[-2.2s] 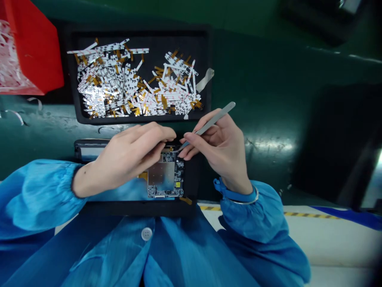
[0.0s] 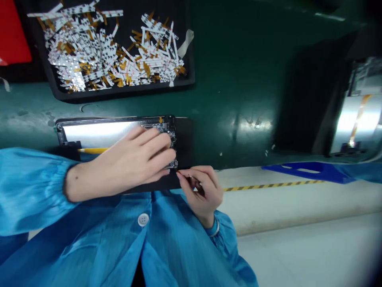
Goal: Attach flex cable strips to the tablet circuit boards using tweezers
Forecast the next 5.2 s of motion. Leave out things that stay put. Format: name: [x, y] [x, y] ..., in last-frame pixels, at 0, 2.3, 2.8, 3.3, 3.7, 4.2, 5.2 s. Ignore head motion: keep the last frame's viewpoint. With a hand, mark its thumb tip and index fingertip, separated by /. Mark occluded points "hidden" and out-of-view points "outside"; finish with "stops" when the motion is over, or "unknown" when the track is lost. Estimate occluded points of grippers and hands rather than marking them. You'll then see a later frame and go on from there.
metal tweezers: [196, 183] hidden hidden hidden hidden hidden [121, 10]
tablet assembly on black foam pad: [118, 150] hidden [123, 156] [173, 49] hidden hidden hidden
tablet assembly on black foam pad: hidden outside outside hidden hidden [107, 143] [127, 164]
right hand: [182, 175]/[180, 174] outside outside unknown

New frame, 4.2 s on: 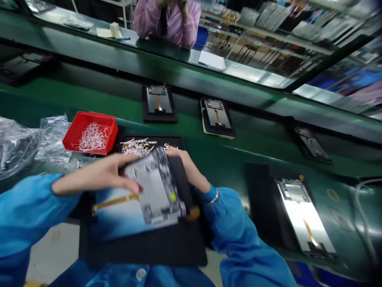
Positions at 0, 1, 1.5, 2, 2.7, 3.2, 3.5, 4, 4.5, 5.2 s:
metal tweezers: hidden [168, 163] [179, 191] [178, 189] [176, 188] [189, 185] stops
tablet assembly on black foam pad: [142, 201] [138, 219] stops
white flex cable strip with amber tab: hidden [156, 176] [162, 196] [162, 195] [164, 193] [166, 192] [165, 195] [167, 194] stops
white backing paper strip: hidden hidden [152, 199] [124, 160] hidden hidden hidden hidden hidden hidden
left hand: [143, 190]/[142, 173] [157, 182]/[154, 187] [148, 203]/[146, 206] [120, 162]/[122, 157] [155, 199]/[164, 194] [166, 193]/[167, 190] [166, 196]/[171, 186] [168, 193]/[173, 186] [168, 194]/[169, 189] [170, 195]/[169, 190]
right hand: [157, 163]/[161, 166] [153, 175]/[161, 168] [166, 195]/[164, 195] [171, 195]/[163, 197] [170, 193]/[169, 190] [187, 175]/[185, 186] stops

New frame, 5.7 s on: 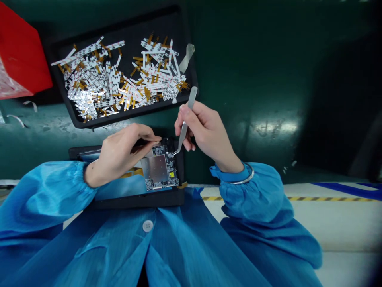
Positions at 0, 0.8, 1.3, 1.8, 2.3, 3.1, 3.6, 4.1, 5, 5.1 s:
metal tweezers: [185, 123] [179, 120] [178, 117] [177, 119] [180, 118] [190, 116] [200, 191] [197, 194] [201, 197] [200, 198]
left hand: [155, 143]/[155, 138] [147, 152]/[148, 133] [150, 156]/[154, 142] [153, 154]/[158, 144] [150, 163]/[155, 154] [144, 164]/[159, 156] [176, 189]/[166, 179] [154, 179]/[153, 181] stops
right hand: [175, 105]/[182, 126] [159, 131]/[176, 119] [157, 128]/[176, 117] [156, 129]/[177, 118] [156, 128]/[177, 116] [167, 122]/[187, 117] [181, 190]/[186, 190] [180, 190]/[183, 194] [183, 192]/[192, 193] [183, 192]/[190, 191]

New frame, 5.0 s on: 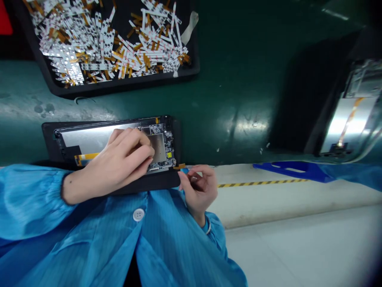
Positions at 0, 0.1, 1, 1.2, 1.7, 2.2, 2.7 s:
right hand: [178, 173]/[188, 172] [178, 173]/[185, 171] [170, 176]/[167, 177] [168, 176]/[164, 176] [171, 174]/[168, 177] [170, 174]/[165, 178] [169, 174]/[163, 177]

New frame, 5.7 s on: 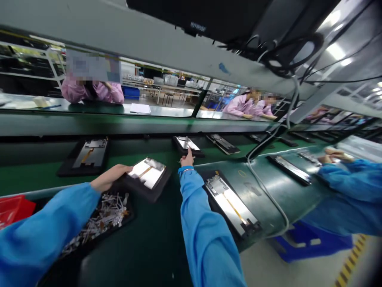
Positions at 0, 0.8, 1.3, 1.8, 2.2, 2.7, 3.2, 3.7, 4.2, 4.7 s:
metal tweezers: hidden hidden [117, 210] [96, 227] [96, 221] [93, 228] [96, 232] hidden hidden hidden
tablet assembly on black foam pad: [146, 175] [163, 160] stops
tablet assembly on black foam pad: [187, 144] [120, 171] outside outside stops
white flex cable strip with amber tab: hidden hidden [92, 229] [81, 237] [77, 235] [74, 239] [73, 239] [89, 253] [101, 269] [101, 270]
white backing paper strip: hidden hidden hidden hidden hidden hidden [63, 243] [36, 258] hidden hidden
left hand: [136, 167]/[134, 171] [118, 152]/[127, 167] outside [72, 244]/[77, 240] [68, 240]/[67, 246] [69, 239]/[64, 250] [63, 239]/[59, 252] [36, 248]/[26, 262] [60, 270]/[59, 270] outside/[99, 273]
right hand: [186, 144]/[186, 147] [136, 228]/[141, 225] [94, 233]/[95, 231] [83, 239]/[89, 238] [75, 242]/[84, 224] [70, 241]/[76, 240] [76, 243]/[74, 222] [93, 250]/[86, 256] [110, 263]/[100, 272] [112, 270]/[103, 272]

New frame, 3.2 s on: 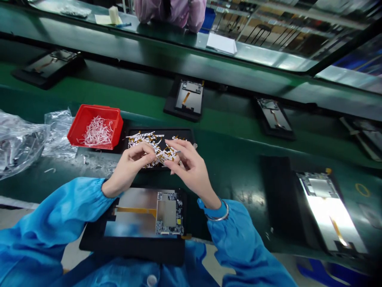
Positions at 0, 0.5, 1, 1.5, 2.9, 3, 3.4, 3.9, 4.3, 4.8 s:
metal tweezers: [182, 162] hidden hidden hidden [197, 176] stops
white flex cable strip with amber tab: [161, 158] [169, 174] [169, 187] [170, 188] [178, 188] stops
white backing paper strip: [156, 157] [138, 159] hidden hidden hidden hidden hidden hidden hidden hidden
left hand: [157, 154]/[153, 162] [139, 151]/[131, 158] [150, 174]/[148, 174] [161, 193]/[170, 190] [169, 198]/[177, 191] [168, 198]/[177, 191] [167, 201]/[175, 196] stops
right hand: [164, 162]/[163, 145] [174, 173]/[168, 175] [179, 188]/[170, 189] [180, 193]/[171, 190] [185, 181]/[195, 175] stops

